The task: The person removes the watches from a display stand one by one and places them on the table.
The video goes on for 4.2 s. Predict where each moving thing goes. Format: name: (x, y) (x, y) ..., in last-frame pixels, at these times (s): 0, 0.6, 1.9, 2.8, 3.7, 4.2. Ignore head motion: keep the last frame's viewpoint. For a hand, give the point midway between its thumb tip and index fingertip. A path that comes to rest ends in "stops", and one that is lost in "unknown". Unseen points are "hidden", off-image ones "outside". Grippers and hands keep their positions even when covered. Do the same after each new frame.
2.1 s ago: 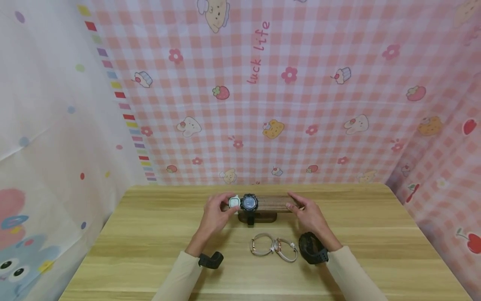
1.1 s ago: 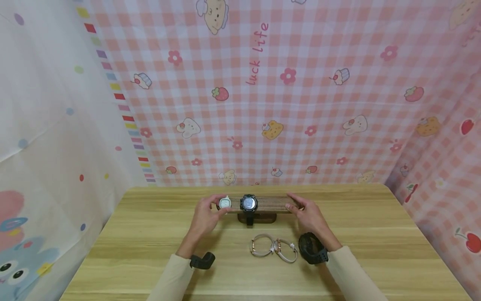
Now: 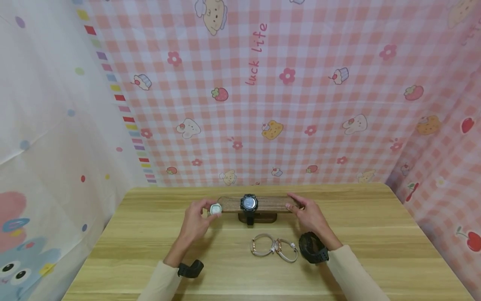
mint green square-faced watch: (216, 210) (224, 224) (240, 242) (241, 243) (234, 245) (234, 245)
left hand: (219, 206) (228, 221) (246, 239) (248, 241) (240, 219) (239, 201)

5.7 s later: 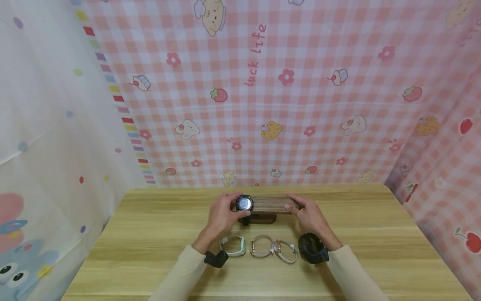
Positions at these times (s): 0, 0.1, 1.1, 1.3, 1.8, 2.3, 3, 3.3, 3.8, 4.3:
black round digital watch: (244, 206) (243, 206) (231, 204) (229, 204) (222, 204) (217, 205) (209, 207) (205, 211) (202, 220) (204, 232)
left hand: (245, 201) (244, 201) (231, 199) (229, 199) (224, 199) (218, 200) (211, 202) (209, 206) (206, 215) (209, 227)

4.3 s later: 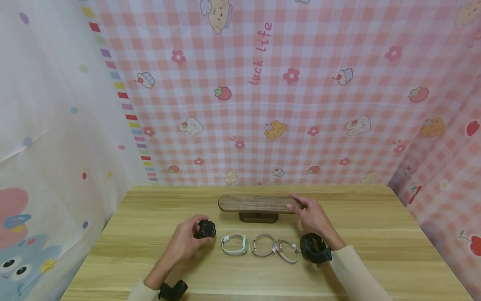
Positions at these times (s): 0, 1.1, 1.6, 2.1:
left hand: (211, 225) (214, 232) (215, 234) (216, 236)

